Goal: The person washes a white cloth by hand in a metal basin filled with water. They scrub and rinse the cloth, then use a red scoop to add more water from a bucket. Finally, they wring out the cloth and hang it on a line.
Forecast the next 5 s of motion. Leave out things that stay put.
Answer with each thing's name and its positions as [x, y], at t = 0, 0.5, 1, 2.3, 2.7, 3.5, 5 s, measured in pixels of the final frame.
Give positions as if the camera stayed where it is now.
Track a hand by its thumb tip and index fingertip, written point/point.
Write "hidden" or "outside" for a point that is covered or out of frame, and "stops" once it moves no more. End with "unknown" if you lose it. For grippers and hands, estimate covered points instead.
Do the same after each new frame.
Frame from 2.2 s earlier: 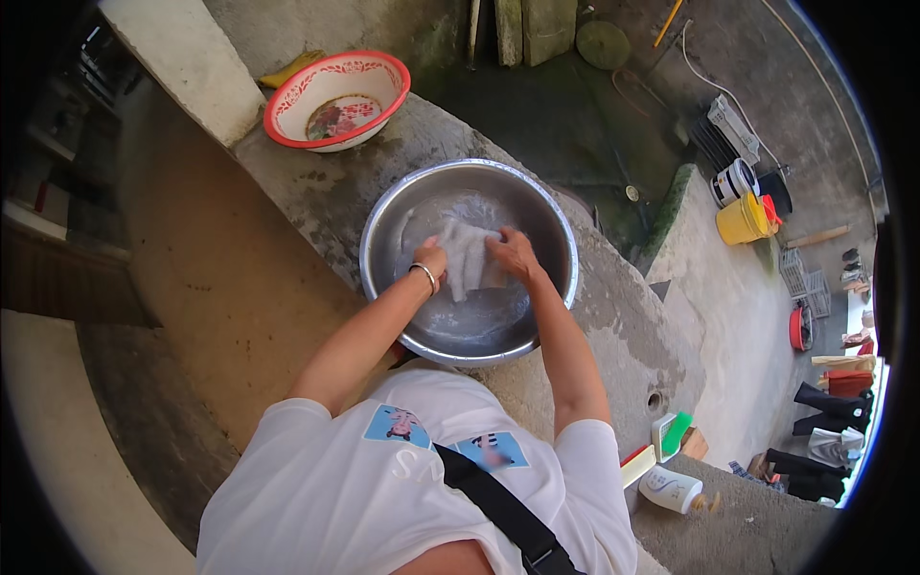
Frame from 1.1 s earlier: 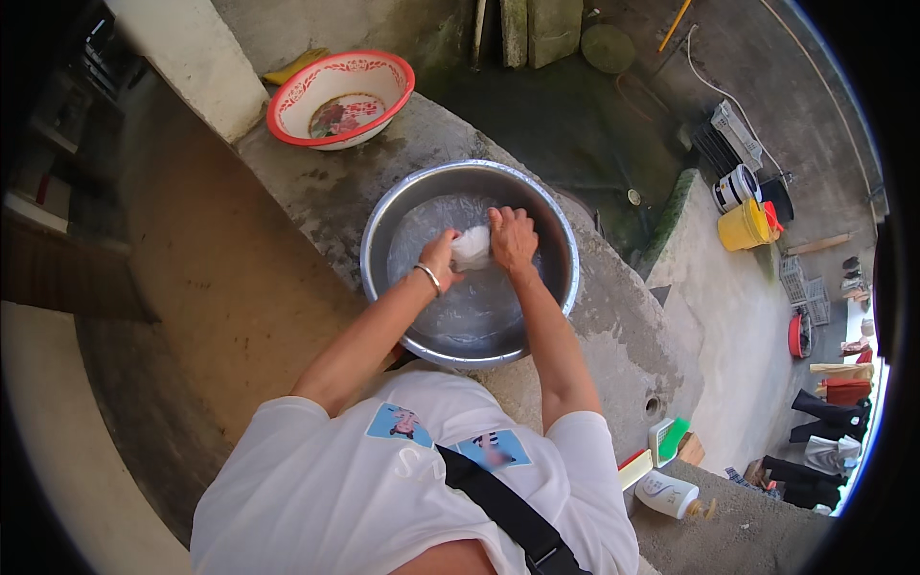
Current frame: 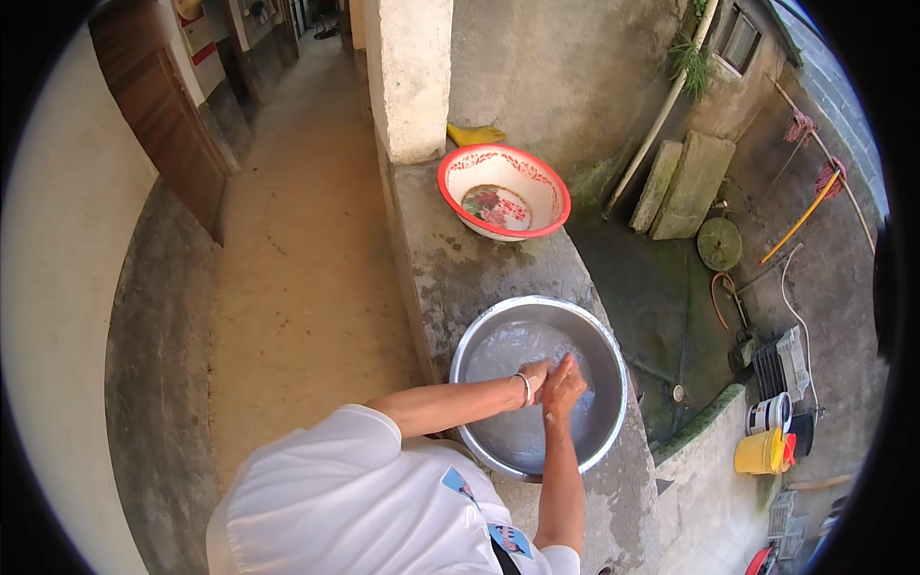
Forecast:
left hand: [551, 360]/[555, 370] [541, 352]/[534, 350] [552, 359]/[550, 381] [545, 347]/[553, 368] [550, 356]/[558, 361] [540, 345]/[548, 369] [542, 350]/[547, 366]
right hand: [568, 355]/[558, 366] [555, 377]/[569, 370] [529, 370]/[529, 381] [519, 367]/[524, 372] [571, 351]/[561, 364] [531, 359]/[532, 370] [531, 359]/[528, 366]

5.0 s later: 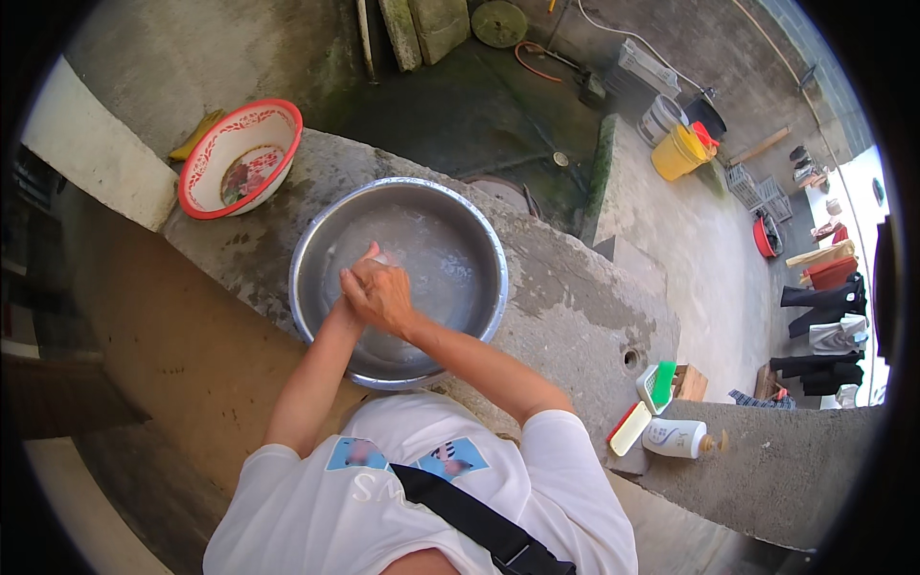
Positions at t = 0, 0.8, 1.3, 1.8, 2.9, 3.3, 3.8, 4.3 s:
left hand: [369, 249]/[385, 257] [356, 251]/[364, 262] [368, 244]/[388, 247] [377, 250]/[388, 258] [329, 233]/[348, 233] [358, 279]/[356, 265] [355, 249]/[384, 256] [382, 240]/[398, 243]
right hand: [349, 276]/[358, 280] [399, 254]/[409, 241] [345, 267]/[355, 276] [383, 222]/[393, 235] [390, 230]/[394, 221] [411, 250]/[413, 231] [366, 260]/[374, 263] [367, 233]/[372, 247]

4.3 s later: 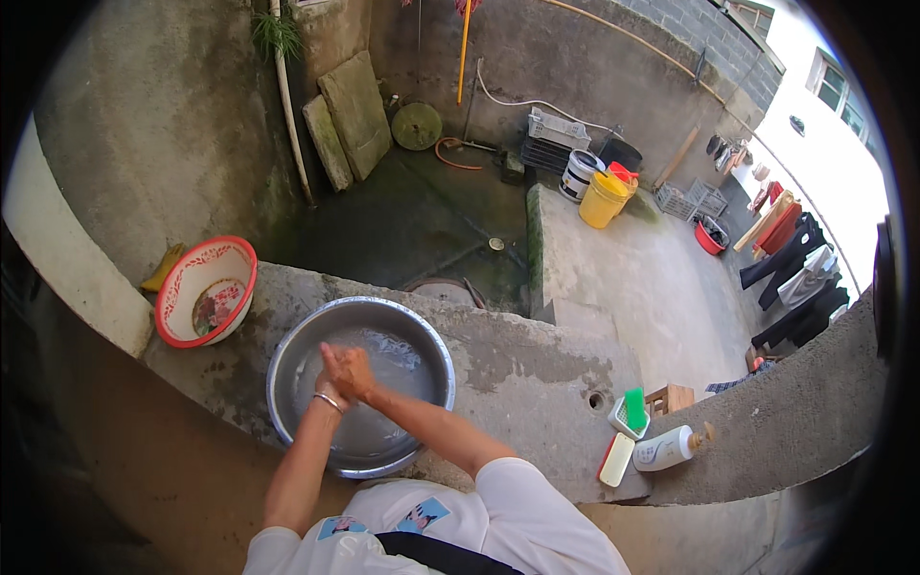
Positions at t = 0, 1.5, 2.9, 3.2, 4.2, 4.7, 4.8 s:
left hand: [340, 354]/[354, 354] [323, 352]/[342, 351] [303, 360]/[329, 363] [319, 362]/[335, 368] [317, 366]/[333, 369] [320, 357]/[346, 360] [321, 356]/[339, 363]
right hand: [324, 349]/[331, 361] [353, 327]/[365, 335] [354, 345]/[366, 343] [352, 366]/[361, 357] [354, 342]/[366, 340] [330, 374]/[335, 374] [314, 386]/[322, 381]

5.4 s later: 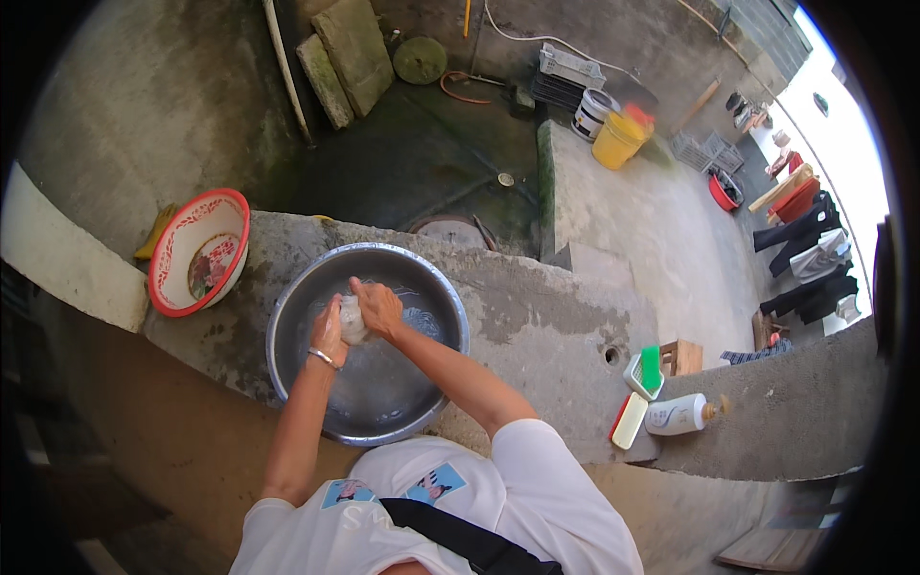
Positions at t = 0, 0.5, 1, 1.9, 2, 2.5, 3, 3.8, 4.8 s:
white cloth: [352, 319] [355, 341] [350, 325] [356, 347] [347, 332] [361, 340] [347, 321] [354, 339] [349, 329]
left hand: [334, 296]/[348, 298] [334, 312]/[349, 312] [333, 314]/[334, 312] [345, 320]/[355, 327] [330, 313]/[357, 322] [345, 312]/[361, 312] [320, 317]/[339, 322] [340, 309]/[358, 309] [334, 316]/[353, 323]
right hand: [351, 283]/[357, 304] [350, 316]/[350, 316] [367, 321]/[372, 311] [352, 334]/[357, 329] [330, 347]/[339, 346] [343, 290]/[353, 307] [368, 318]/[372, 305] [341, 295]/[352, 311] [316, 342]/[327, 347]

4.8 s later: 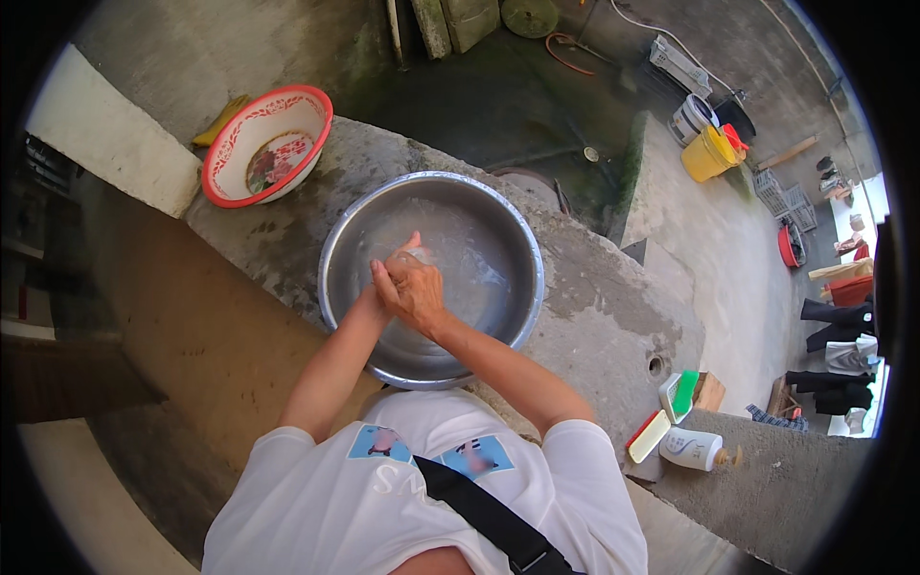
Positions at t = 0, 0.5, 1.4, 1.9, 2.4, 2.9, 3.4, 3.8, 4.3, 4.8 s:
white cloth: [417, 259] [421, 246] [413, 258] [407, 267] [427, 253] [420, 274] [418, 258] [384, 256] [425, 276] [414, 273]
left hand: [402, 240]/[421, 253] [383, 235]/[399, 244] [426, 253]/[433, 261] [389, 226]/[418, 248] [410, 251]/[419, 246] [386, 257]/[373, 248] [393, 261]/[384, 255] [398, 236]/[424, 253] [409, 248]/[423, 251] [387, 257]/[387, 263]
right hand: [381, 264]/[389, 272] [440, 222]/[454, 226] [395, 238]/[399, 254] [409, 255]/[413, 244] [435, 245]/[432, 255] [451, 252]/[463, 251] [438, 253]/[447, 245] [386, 265]/[403, 270] [423, 223]/[431, 238] [426, 253]/[433, 252]

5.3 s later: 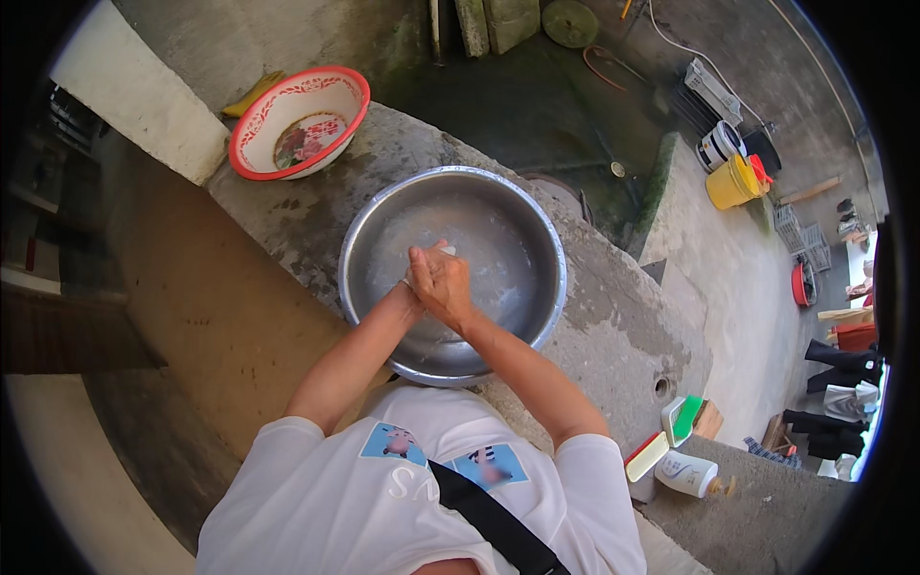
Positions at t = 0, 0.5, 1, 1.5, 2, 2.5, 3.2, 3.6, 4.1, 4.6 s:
white cloth: [446, 253] [450, 268] [451, 267] [452, 266] [448, 263] [455, 255] [456, 264] [453, 259] [437, 270] hidden
left hand: [431, 253]/[447, 265] [426, 240]/[442, 257] [433, 239]/[454, 251] [449, 243]/[461, 248] [427, 244]/[425, 252] [454, 245]/[459, 266] [440, 240]/[450, 234] [422, 233]/[430, 241] [412, 257]/[395, 242] [423, 230]/[450, 249]
right hand: [417, 253]/[423, 271] [469, 249]/[486, 242] [418, 271]/[426, 270] [463, 222]/[469, 239] [466, 252]/[472, 242] [422, 258]/[430, 274] [463, 251]/[457, 249] [498, 245]/[508, 237] [461, 256]/[469, 241] [410, 268]/[419, 271]

